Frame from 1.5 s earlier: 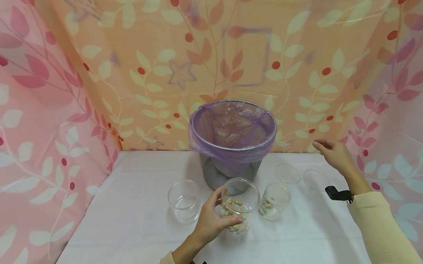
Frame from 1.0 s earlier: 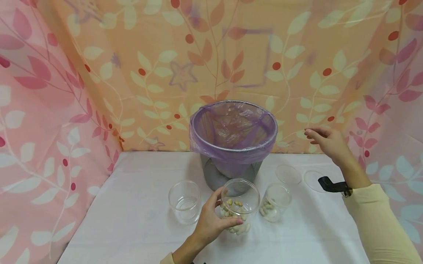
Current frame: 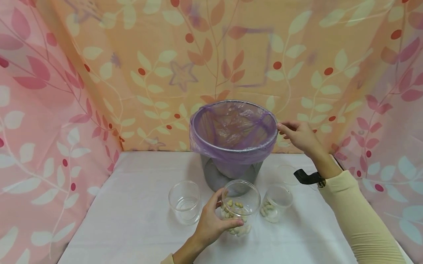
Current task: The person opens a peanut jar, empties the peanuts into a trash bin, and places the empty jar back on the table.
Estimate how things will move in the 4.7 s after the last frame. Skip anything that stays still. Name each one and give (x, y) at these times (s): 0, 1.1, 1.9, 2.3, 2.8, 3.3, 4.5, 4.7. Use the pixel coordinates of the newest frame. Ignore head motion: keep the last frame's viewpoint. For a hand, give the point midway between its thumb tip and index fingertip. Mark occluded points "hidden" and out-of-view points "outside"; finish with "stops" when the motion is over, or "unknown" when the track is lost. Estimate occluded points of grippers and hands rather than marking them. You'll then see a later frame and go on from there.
large clear plastic jar: (239, 208) (239, 208) (209, 175) (184, 144) (167, 115) (165, 108) (187, 110) (187, 110)
left hand: (237, 205) (236, 208) (201, 172) (176, 137) (160, 115) (163, 102) (190, 111) (190, 112)

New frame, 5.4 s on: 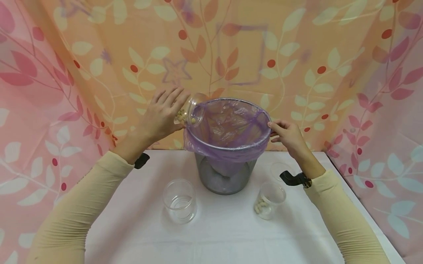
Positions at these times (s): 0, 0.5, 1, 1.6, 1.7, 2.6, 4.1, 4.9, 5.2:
large clear plastic jar: (182, 109) (184, 105) (184, 106) (183, 104) (184, 103) (185, 104) (191, 102) stops
left hand: (186, 112) (191, 110) (189, 111) (189, 111) (189, 111) (190, 109) (193, 106) stops

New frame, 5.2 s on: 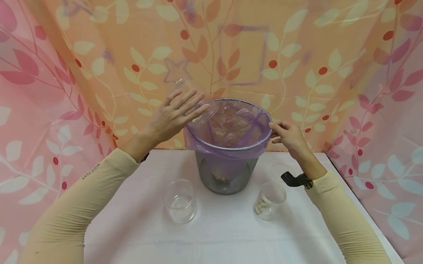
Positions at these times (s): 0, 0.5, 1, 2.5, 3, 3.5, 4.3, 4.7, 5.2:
large clear plastic jar: (194, 103) (193, 103) (191, 103) (190, 103) (187, 102) (184, 103) (183, 108) (186, 118) (192, 133)
left hand: (195, 106) (196, 107) (194, 106) (193, 107) (192, 109) (189, 110) (179, 111) (177, 123) (182, 138)

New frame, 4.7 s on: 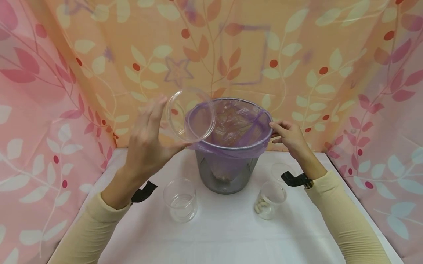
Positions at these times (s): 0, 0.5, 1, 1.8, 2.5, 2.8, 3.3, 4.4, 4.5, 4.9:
large clear plastic jar: (186, 117) (193, 132) (204, 153) (214, 175) (224, 186) (226, 189) (226, 192) (228, 199) stops
left hand: (178, 122) (183, 137) (193, 157) (207, 181) (219, 191) (221, 194) (223, 194) (225, 202) stops

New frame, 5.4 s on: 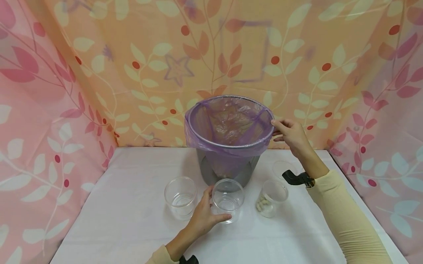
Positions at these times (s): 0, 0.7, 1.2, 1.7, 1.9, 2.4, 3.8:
left hand: (222, 202) (220, 200) (221, 194) (252, 195) (266, 201) (272, 200) (271, 194)
right hand: (271, 123) (274, 123) (280, 136) (288, 161) (289, 171) (287, 189) (282, 195)

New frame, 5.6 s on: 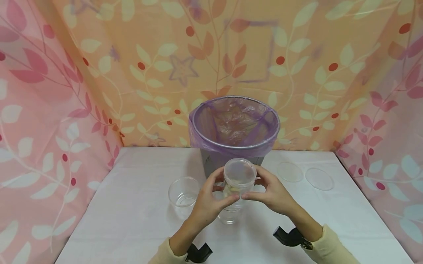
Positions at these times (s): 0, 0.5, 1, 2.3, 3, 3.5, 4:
small clear peanut jar: (238, 186) (236, 187) (234, 187) (241, 192) stops
small translucent jar lid: (240, 172) (237, 174) (235, 174) (246, 180) stops
left hand: (233, 182) (232, 185) (232, 186) (241, 191) stops
right hand: (242, 182) (239, 184) (239, 183) (238, 183) stops

